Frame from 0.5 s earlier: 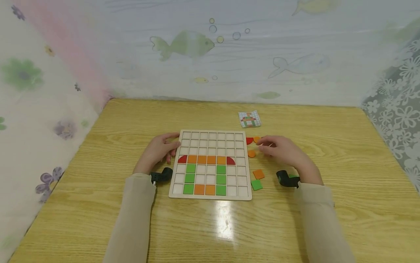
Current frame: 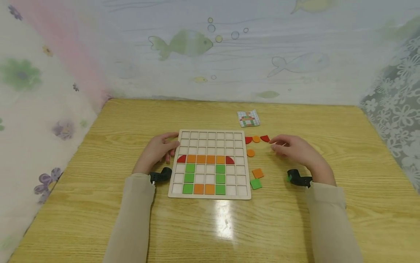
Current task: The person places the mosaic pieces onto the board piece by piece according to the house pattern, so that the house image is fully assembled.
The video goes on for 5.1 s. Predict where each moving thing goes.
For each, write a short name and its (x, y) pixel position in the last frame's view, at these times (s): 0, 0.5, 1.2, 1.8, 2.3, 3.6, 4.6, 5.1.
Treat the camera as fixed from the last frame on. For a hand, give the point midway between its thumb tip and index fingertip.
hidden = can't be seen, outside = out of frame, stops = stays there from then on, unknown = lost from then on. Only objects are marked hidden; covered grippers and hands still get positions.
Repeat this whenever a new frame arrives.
green square tile: (291, 178) (291, 178) (292, 178) (294, 172) (294, 170) (287, 148) (261, 139) (240, 143)
right hand: (268, 146) (276, 158) (287, 178) (287, 173) (286, 170) (283, 148) (260, 138) (240, 142)

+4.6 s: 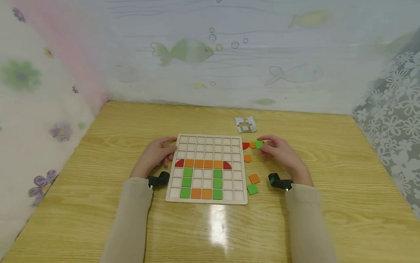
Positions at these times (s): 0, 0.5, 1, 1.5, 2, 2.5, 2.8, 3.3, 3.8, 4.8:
green square tile: (259, 145) (238, 148) (223, 147) (217, 147) (206, 152) (203, 155) (201, 155) stops
right hand: (257, 144) (237, 147) (223, 147) (215, 146) (204, 151) (201, 154) (200, 154) (199, 154) (199, 154) (206, 149)

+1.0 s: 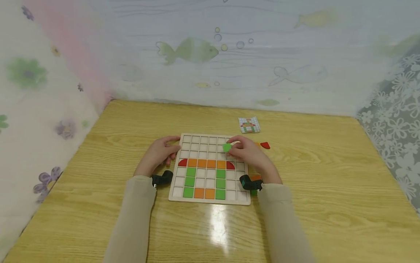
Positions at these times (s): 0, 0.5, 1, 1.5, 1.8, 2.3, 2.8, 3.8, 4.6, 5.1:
green square tile: (227, 148) (221, 147) (209, 152) (206, 154) (205, 154) stops
right hand: (226, 147) (219, 146) (207, 151) (205, 154) (204, 154) (203, 154) (202, 154) (210, 149) (229, 162) (246, 176)

